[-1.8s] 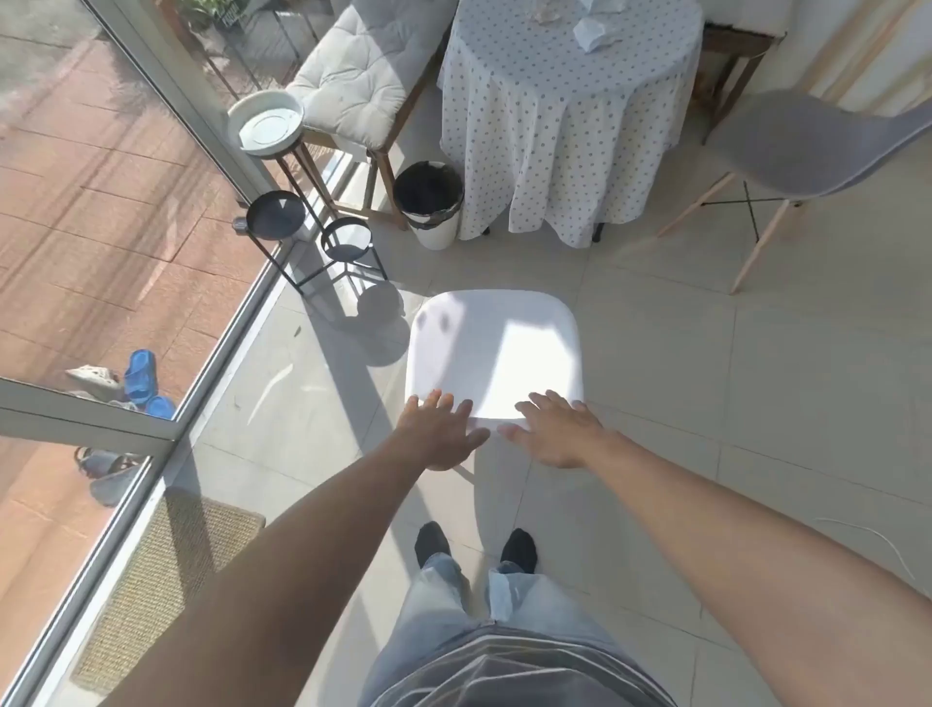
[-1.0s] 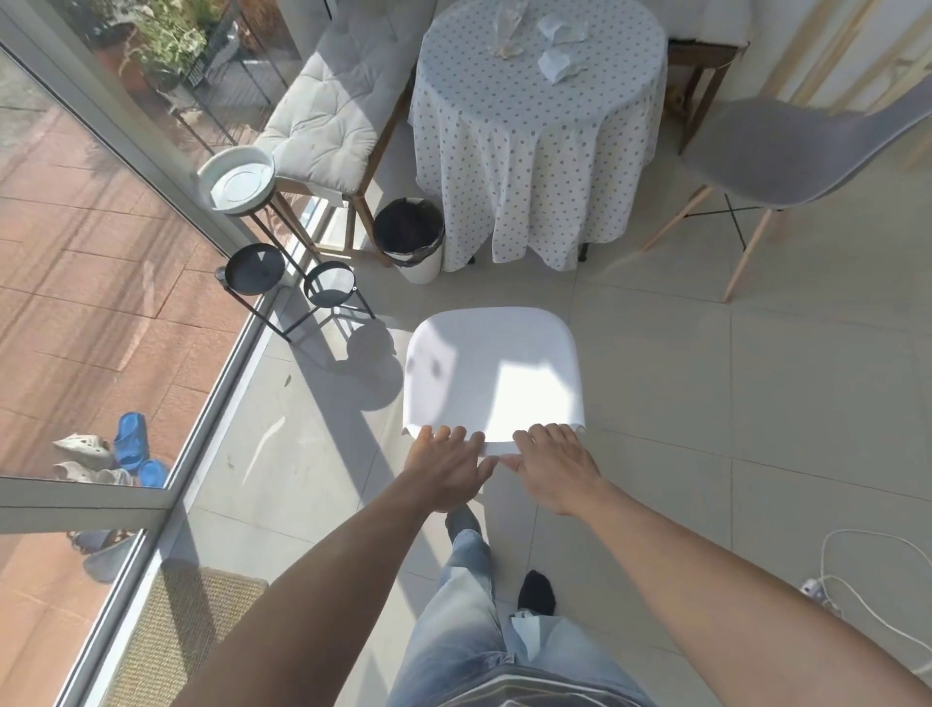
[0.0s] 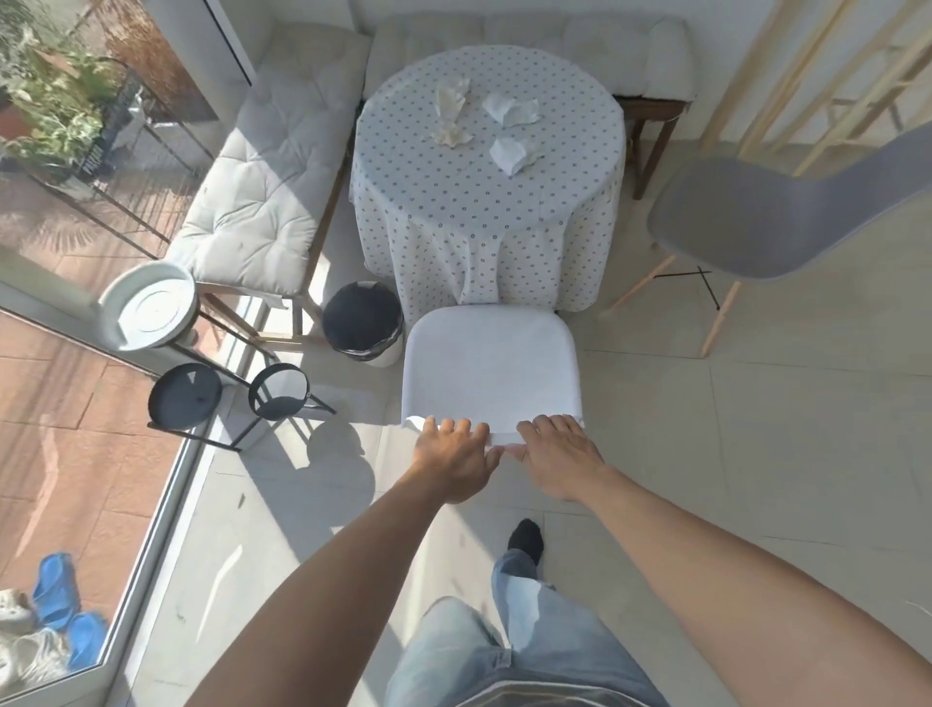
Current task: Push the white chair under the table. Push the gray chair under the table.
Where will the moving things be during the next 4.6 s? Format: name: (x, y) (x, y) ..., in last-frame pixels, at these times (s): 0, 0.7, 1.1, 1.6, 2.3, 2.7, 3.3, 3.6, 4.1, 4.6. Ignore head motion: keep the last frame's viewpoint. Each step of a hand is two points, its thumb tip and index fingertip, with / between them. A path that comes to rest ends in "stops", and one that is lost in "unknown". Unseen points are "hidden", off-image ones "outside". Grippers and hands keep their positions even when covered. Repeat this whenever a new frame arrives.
white chair: (492, 379) (482, 290) (480, 278) (527, 283) stops
left hand: (497, 446)/(473, 436) (483, 321)/(463, 318) (479, 293)/(463, 294) (522, 246)/(514, 229) (802, 174)/(786, 148) (902, 147)/(877, 126) (914, 70)/(880, 57) (896, 57)/(850, 54) (930, 76)/(876, 74) outside/(912, 151)
right hand: (512, 444)/(530, 436) (495, 315)/(512, 320) (491, 282)/(509, 295) (554, 247)/(575, 241) (869, 189)/(887, 184) outside outside outside/(931, 37) outside/(923, 47) outside

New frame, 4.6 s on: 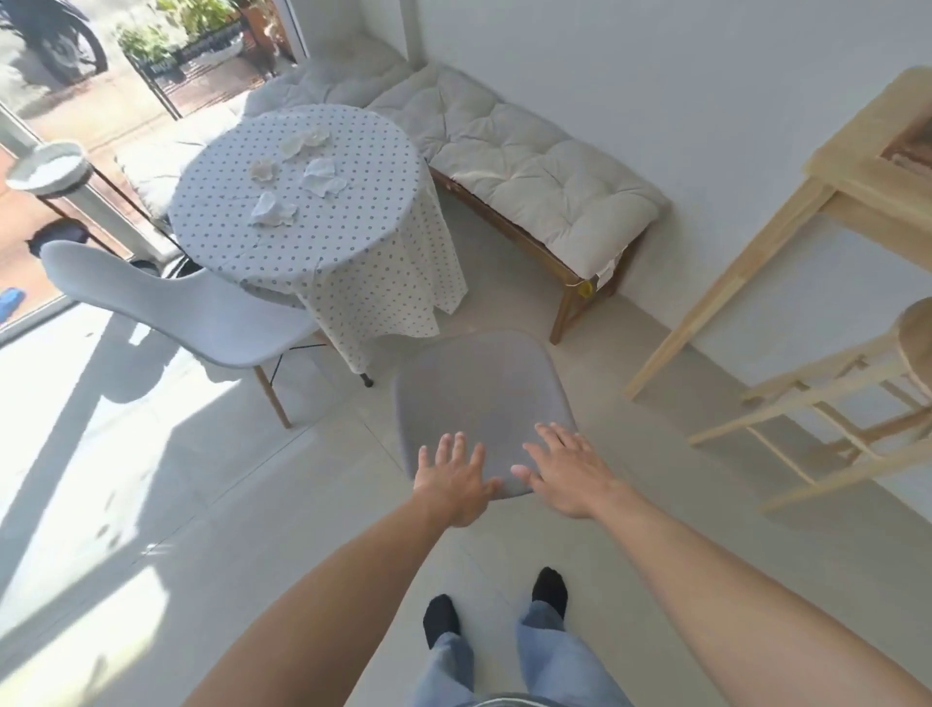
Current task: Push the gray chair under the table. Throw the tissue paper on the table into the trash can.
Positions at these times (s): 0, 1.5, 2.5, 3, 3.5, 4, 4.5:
gray chair: (485, 411) (456, 348) (425, 288) stops
left hand: (494, 477)/(475, 439) (485, 379)/(464, 384) (468, 280)/(450, 292) (425, 268)/(403, 274) (330, 243)/(311, 245) (229, 212)/(215, 208) (247, 194)/(237, 183)
right hand: (518, 463)/(529, 441) (491, 372)/(500, 367) (474, 269)/(473, 271) (456, 251)/(451, 248) (375, 222)/(375, 215) (288, 189)/(296, 181) (295, 173)/(299, 161)

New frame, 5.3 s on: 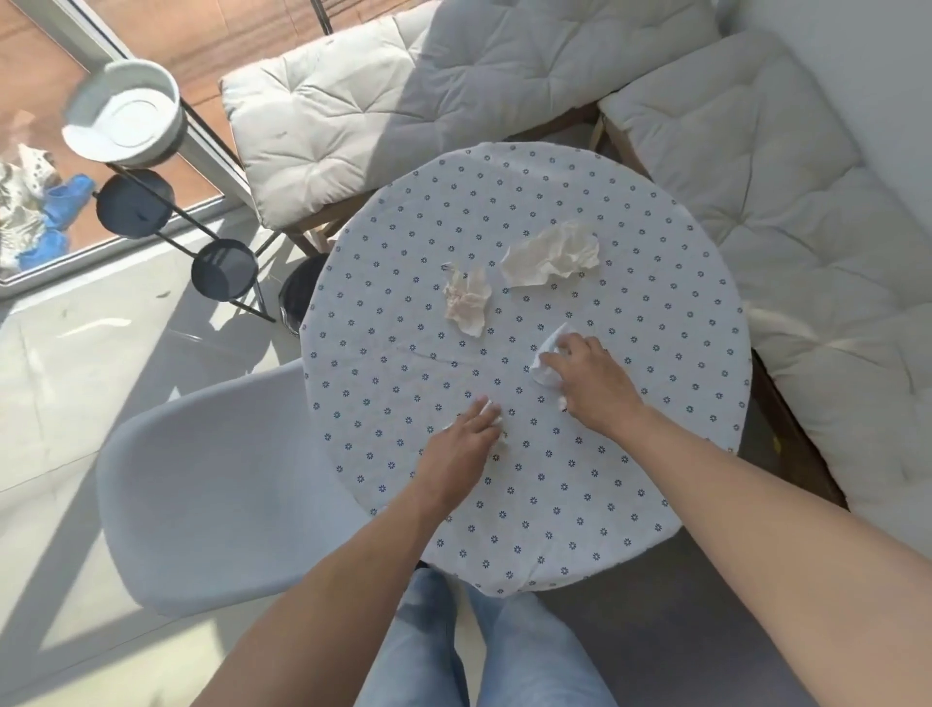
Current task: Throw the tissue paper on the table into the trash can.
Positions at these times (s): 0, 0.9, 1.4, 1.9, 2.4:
crumpled white tissue: (489, 418) (458, 327) (375, 323) (230, 272) (217, 268)
crumpled white tissue: (550, 360) (538, 265) (493, 284) (339, 266) (274, 267)
small beige crumpled tissue: (466, 299) (465, 320) (383, 321) (241, 271) (223, 273)
long beige crumpled tissue: (550, 254) (546, 248) (498, 272) (341, 255) (272, 259)
left hand: (475, 442)/(493, 425) (446, 335)/(465, 316) (352, 334)/(375, 320) (213, 280)/(232, 271) (196, 273)/(214, 271)
right hand: (569, 399)/(550, 365) (538, 284)/(544, 261) (503, 300)/(494, 272) (348, 281)/(334, 253) (287, 278)/(272, 256)

